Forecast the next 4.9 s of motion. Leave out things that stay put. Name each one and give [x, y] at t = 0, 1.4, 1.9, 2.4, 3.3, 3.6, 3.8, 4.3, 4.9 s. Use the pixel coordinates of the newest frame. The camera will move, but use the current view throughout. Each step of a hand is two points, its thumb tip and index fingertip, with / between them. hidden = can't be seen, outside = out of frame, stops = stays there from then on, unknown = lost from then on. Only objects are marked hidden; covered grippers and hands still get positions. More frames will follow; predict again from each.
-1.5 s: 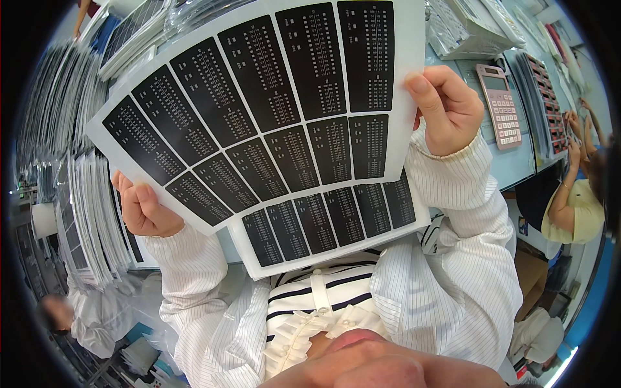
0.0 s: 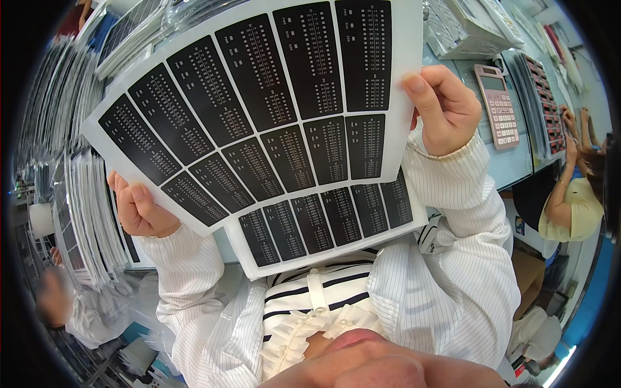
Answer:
white sheet of twelve black labels: [259, 134] [289, 133] [286, 138] [287, 110] [271, 62] [266, 62] [265, 63] [259, 62] [257, 64]
black printed label: [365, 54] [355, 76] [353, 86] [356, 54] outside outside outside outside outside
black printed label: [193, 199] [235, 181] [246, 182] [223, 165] [197, 140] stops
left hand: [138, 185]/[151, 189] [203, 136]/[205, 147] [230, 192]/[216, 201] [203, 178]/[205, 173] [179, 164]/[174, 174] [174, 166]/[171, 179] [175, 166]/[170, 182] [169, 166]/[166, 184] [166, 169]/[163, 185]
right hand: [407, 82]/[402, 83] [395, 71]/[393, 82] [397, 109]/[397, 113] [410, 89]/[408, 94] [452, 55]/[438, 55] [452, 56]/[438, 56] [449, 55]/[435, 55] stops

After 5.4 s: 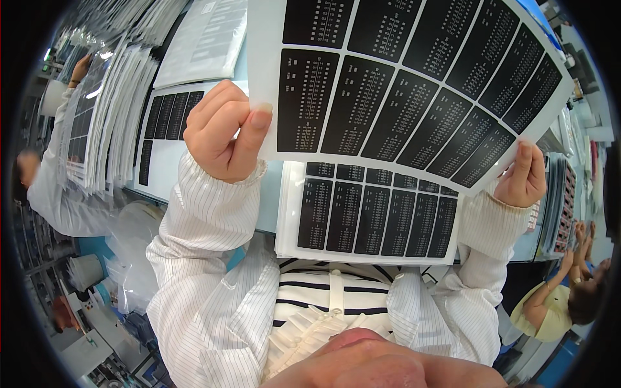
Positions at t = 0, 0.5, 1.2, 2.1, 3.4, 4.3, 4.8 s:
black printed label: [534, 93] [534, 96] [534, 95] [533, 100] [534, 110] [530, 111] [525, 114]
black printed label: [306, 101] [295, 100] [289, 101] [288, 101] [297, 98] [301, 101] [306, 99]
left hand: [269, 105]/[247, 123] [259, 101]/[245, 119] [253, 102]/[242, 123] [246, 101]/[242, 119] [239, 101]/[238, 115] [236, 104]/[237, 118] [232, 100]/[233, 114]

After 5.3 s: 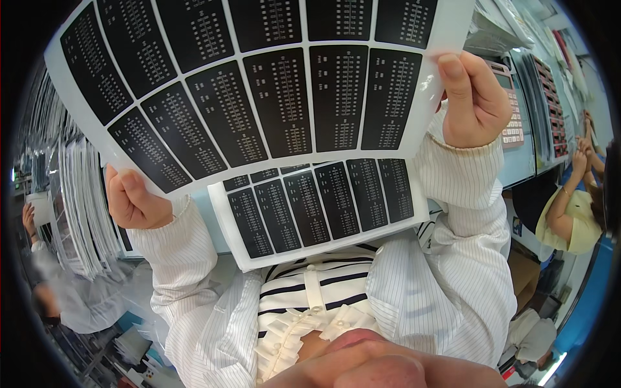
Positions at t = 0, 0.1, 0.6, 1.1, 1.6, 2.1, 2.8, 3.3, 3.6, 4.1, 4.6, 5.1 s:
white sheet of twelve black labels: [244, 56] [244, 56] [244, 56] [242, 55] [243, 57] [243, 58] [276, 82] [283, 115] [286, 115] [292, 121] stops
black printed label: [405, 17] [403, 20] [398, 24] [394, 24] [394, 26] [394, 25] [364, 30] [347, 64] [349, 65] [363, 60] [367, 60] [368, 57]
black printed label: [148, 150] [149, 150] [153, 148] [154, 147] [154, 147] [154, 148] [189, 140] [217, 169] [219, 170] [215, 184] stops
left hand: [125, 170]/[142, 178] [125, 171]/[141, 179] [119, 172]/[140, 180] [118, 171]/[138, 177] [119, 171]/[139, 174] [119, 172]/[140, 177] [157, 142]/[163, 156] [200, 170]/[203, 144] [188, 128]/[200, 135] [182, 137]/[185, 158] stops
right hand: [442, 67]/[434, 54] [439, 66]/[431, 55] [439, 66]/[431, 56] [441, 67]/[430, 52] [439, 68]/[430, 52] [435, 66]/[427, 56] [411, 55]/[402, 59] [384, 86]/[378, 75] [382, 72]/[379, 81] [417, 62]/[406, 68] [425, 60]/[418, 70] [426, 55]/[422, 69]

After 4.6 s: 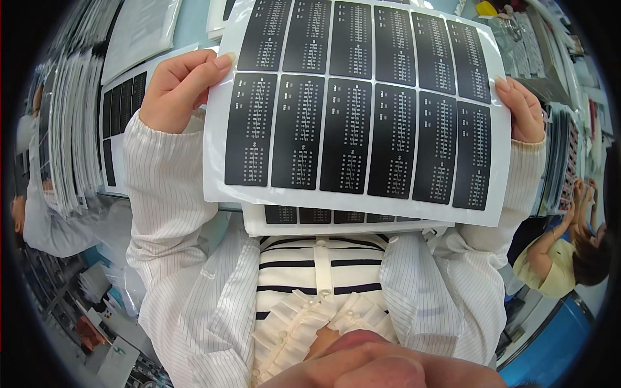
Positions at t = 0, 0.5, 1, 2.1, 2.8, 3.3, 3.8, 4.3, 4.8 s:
white sheet of twelve black labels: [371, 85] [372, 83] [372, 86] [351, 89] [356, 106] [340, 110] [334, 114] [334, 122] [341, 116]
black printed label: [470, 61] [474, 60] [472, 62] [465, 62] [453, 71] [434, 79] [433, 83] [434, 86] [429, 74]
black printed label: [250, 128] [253, 128] [251, 128] [266, 129] [267, 150] [253, 155] [256, 152] [260, 160] hidden
left hand: [224, 60]/[223, 86] [225, 59]/[223, 87] [228, 60]/[235, 77] [237, 67]/[243, 86] [243, 92]/[223, 121] [227, 102]/[206, 126] [221, 104]/[198, 127] [215, 120]/[192, 132] [390, 88]/[437, 17]
right hand: [499, 82]/[488, 87] [504, 79]/[495, 88] [507, 84]/[486, 79] [503, 80]/[485, 76] [490, 87]/[476, 87] [453, 100]/[444, 110] [446, 111]/[455, 127] [449, 122]/[442, 104] [444, 102]/[430, 73]

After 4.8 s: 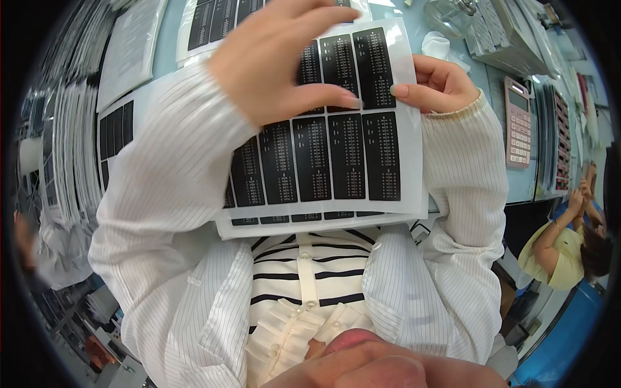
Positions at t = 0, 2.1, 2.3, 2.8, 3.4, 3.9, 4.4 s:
white sheet of twelve black labels: [296, 121] [295, 124] [294, 117] [276, 122] [265, 122] stops
glossy backing sheet with a few black labels: [126, 147] [126, 147] [126, 147] [126, 147] [126, 147] [126, 147] [125, 172]
black printed label: hidden [221, 156] [222, 155] [182, 182] [147, 170] hidden hidden
left hand: [336, 88]/[364, 11] [224, 191]/[220, 141] [227, 192]/[220, 148] [151, 208]/[156, 199] [141, 186]/[143, 178] [150, 167]/[154, 163] [148, 165]/[166, 161]
right hand: [396, 92]/[383, 69] [392, 61]/[379, 48] [395, 65]/[382, 46] [401, 66]/[389, 49] [433, 51]/[421, 38] [434, 61]/[419, 43] [490, 44]/[474, 4]

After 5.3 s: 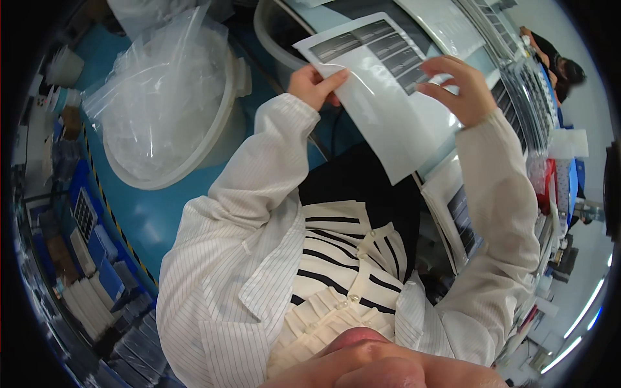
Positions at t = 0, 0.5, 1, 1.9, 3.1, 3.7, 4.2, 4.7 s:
glossy backing sheet with a few black labels: [383, 92] [434, 93] [411, 107] [385, 88] [396, 95] [412, 107] [397, 99] [399, 102]
black printed label: [336, 47] [362, 52] [522, 113] [501, 225] hidden [516, 221] stops
black printed label: [414, 78] [447, 93] [444, 99] [418, 85] [438, 94] [464, 99] [443, 90] [486, 91]
left hand: [345, 72]/[340, 69] [369, 93]/[367, 71] [353, 88]/[352, 57] [328, 59]/[331, 44] [321, 41]/[360, 41] [353, 80]/[382, 81] [359, 97]/[373, 81] [344, 82]/[367, 75]
right hand: [426, 88]/[425, 67] [360, 63]/[361, 48] [552, 119]/[540, 114] [494, 244]/[500, 238] [519, 208]/[526, 191] [400, 106]/[417, 90] [416, 104]/[422, 101] [508, 99]/[503, 94]

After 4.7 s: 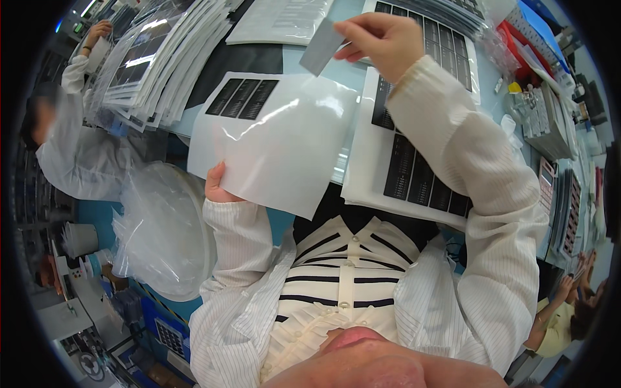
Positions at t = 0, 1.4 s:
glossy backing sheet with a few black labels: [272, 134] [276, 103]
black printed label: [322, 47] [372, 154]
left hand: [220, 166]/[244, 131] [309, 154]/[312, 145]
right hand: [341, 30]/[338, 29] [378, 186]/[385, 177]

